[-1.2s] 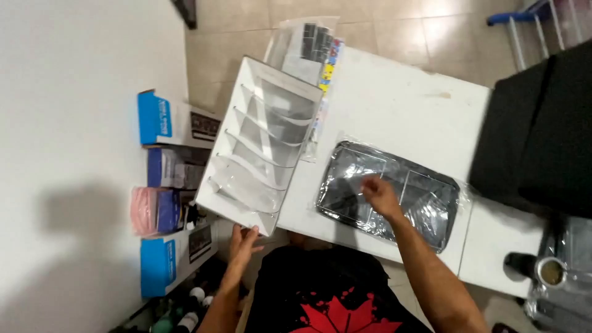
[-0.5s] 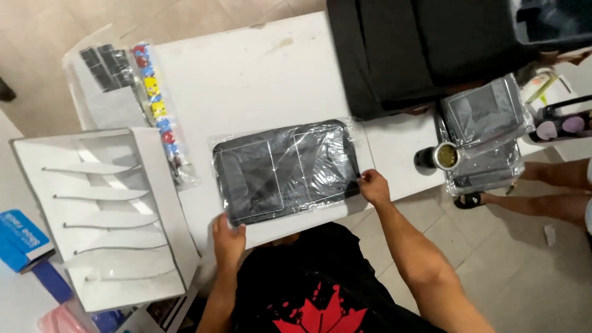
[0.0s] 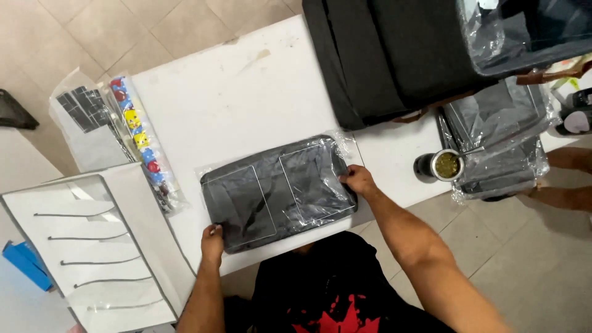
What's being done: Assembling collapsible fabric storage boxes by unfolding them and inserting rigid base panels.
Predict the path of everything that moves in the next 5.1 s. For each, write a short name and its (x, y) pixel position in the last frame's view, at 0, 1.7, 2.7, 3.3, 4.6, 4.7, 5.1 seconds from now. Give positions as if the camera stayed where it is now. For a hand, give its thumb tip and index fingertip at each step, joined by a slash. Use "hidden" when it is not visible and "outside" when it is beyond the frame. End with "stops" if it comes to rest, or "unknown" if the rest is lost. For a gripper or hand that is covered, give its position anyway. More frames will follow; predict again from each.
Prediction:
black collapsible fabric box: (278, 193) (426, 227) (275, 202) (266, 207) (272, 195) (269, 198) (275, 197)
clear plastic bag: (281, 191) (246, 213) (162, 201) stops
left hand: (219, 225)/(213, 225) (201, 223)/(199, 224) (221, 211)/(216, 212) (195, 221)/(189, 206) (267, 190)/(265, 177) (277, 156)/(277, 145) (266, 154)/(268, 151)
right hand: (337, 179)/(344, 178) (553, 226)/(568, 215) (340, 192)/(346, 186) (358, 198)/(360, 177) (295, 216)/(296, 209) (297, 218)/(297, 210) (305, 215)/(306, 209)

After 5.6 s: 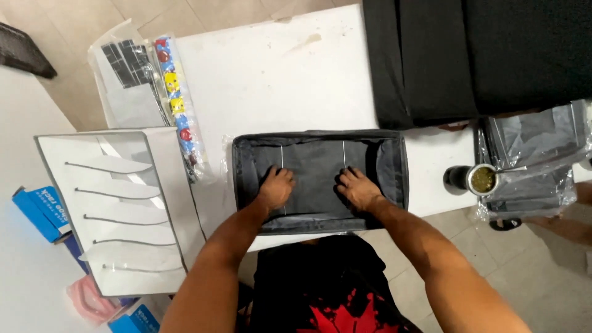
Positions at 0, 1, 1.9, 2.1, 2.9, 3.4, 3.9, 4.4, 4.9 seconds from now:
left hand: (296, 188)/(292, 185) (263, 174)/(262, 156) (267, 186)/(271, 170) (265, 172)/(268, 156) (265, 184)/(266, 164) (265, 187)/(270, 168) (263, 168)/(258, 153) (261, 174)/(255, 158) (261, 170)/(257, 153)
right hand: (350, 208)/(341, 189) (359, 194)/(356, 170) (362, 203)/(355, 176) (354, 192)/(343, 159) (358, 191)/(351, 162) (353, 191)/(350, 184) (360, 184)/(350, 150) (364, 191)/(361, 159) (362, 194)/(361, 166)

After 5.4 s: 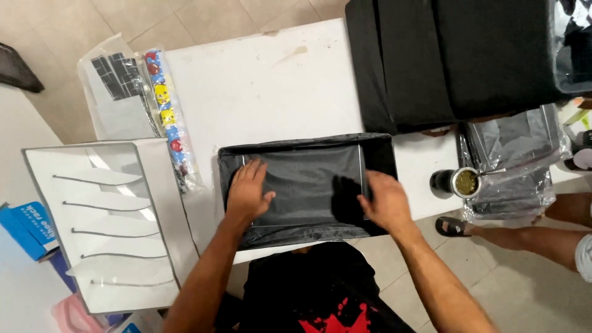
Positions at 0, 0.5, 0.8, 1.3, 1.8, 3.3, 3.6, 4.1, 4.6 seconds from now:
black collapsible fabric box: (308, 191) (308, 191) (308, 191) (308, 191) (308, 191) (308, 191) (308, 191) (313, 190) (294, 94)
left hand: (274, 198)/(262, 166) (326, 316)/(328, 271) unknown
right hand: (362, 199)/(371, 173) (459, 264)/(546, 265) (316, 317)/(316, 311) outside unknown

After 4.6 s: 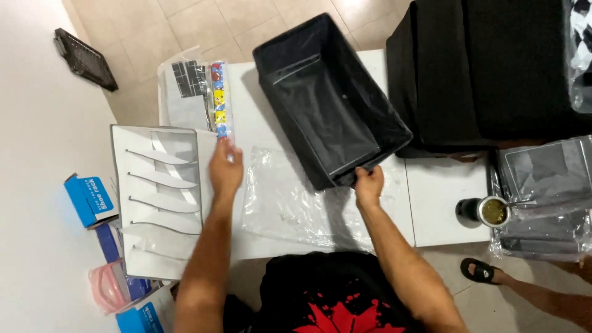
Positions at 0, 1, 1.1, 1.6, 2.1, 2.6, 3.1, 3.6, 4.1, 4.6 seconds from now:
black collapsible fabric box: (330, 102) (340, 85) (340, 85) (340, 85) (340, 85) (340, 85) (340, 85) (340, 85) (343, 86) (354, 85)
clear plastic bag: (305, 203) (266, 198) (278, 169) (339, 138) (336, 254) (330, 201) (344, 120) (340, 92) (345, 100) (345, 100)
left hand: (236, 150)/(228, 140) (138, 196)/(168, 159) (106, 228)/(174, 154) (214, 176)/(218, 169) (202, 154)/(215, 132) (214, 124)/(284, 127) (339, 51)/(350, 17) (315, 124)/(288, 106) (323, 131)/(300, 113) (323, 122)/(320, 98)
right hand: (358, 168)/(362, 166) (302, 161)/(301, 152) (322, 140)/(328, 131) (380, 212)/(387, 183) (419, 211)/(426, 210) (438, 167)/(429, 185) (405, 149)/(412, 131) (365, 127)/(369, 125) (379, 227)/(385, 220) (440, 302)/(437, 303)

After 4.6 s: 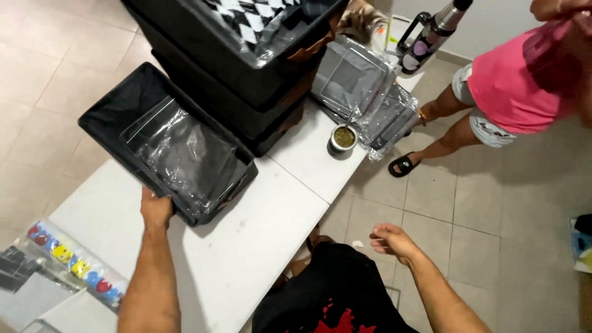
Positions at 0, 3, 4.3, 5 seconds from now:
black collapsible fabric box: (168, 143) hidden (166, 168) (166, 168)
black collapsible fabric box: (352, 76) (281, 143) (265, 263) (209, 309)
clear plastic bag: (352, 76) (283, 146) (267, 261) (208, 308)
left hand: (168, 193)/(150, 177) outside/(85, 315) (218, 306)/(212, 306) (146, 321)/(132, 321)
right hand: (374, 230)/(374, 232) (428, 124)/(429, 106) (310, 235)/(311, 225) (229, 280)/(216, 270)

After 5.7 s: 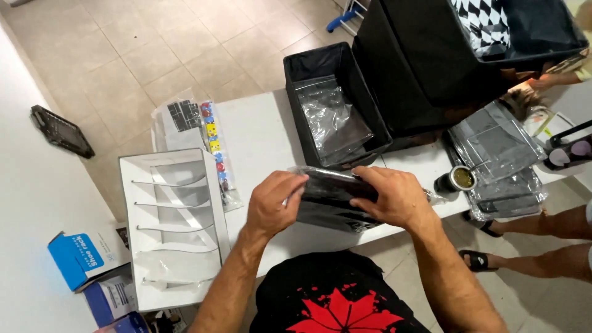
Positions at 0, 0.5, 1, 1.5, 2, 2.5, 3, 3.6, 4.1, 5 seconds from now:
black collapsible fabric box: (335, 196) (337, 196) (328, 201) (332, 202) (337, 196) (337, 194) (345, 200) (327, 211) (363, 183) hidden
clear plastic bag: (333, 192) (337, 188) (329, 191) (332, 195) (337, 192) (340, 189) (353, 193) (332, 201) (377, 180) (321, 230)
left hand: (303, 186)/(310, 177) (320, 179)/(312, 181) (314, 179)/(308, 177) (312, 191)/(301, 168) (309, 189)/(297, 166) (304, 185)/(295, 166) (310, 196)/(302, 174) (311, 215)/(299, 197) (273, 204)/(270, 192) (266, 244)/(268, 243)
right hand: (355, 202)/(355, 172) (335, 192)/(343, 191) (342, 190)/(338, 192) (364, 188)/(363, 194) (391, 186)/(395, 186) (393, 184)/(399, 188) (437, 159)/(434, 160) (344, 212)/(346, 199) (451, 187)/(450, 190) unknown

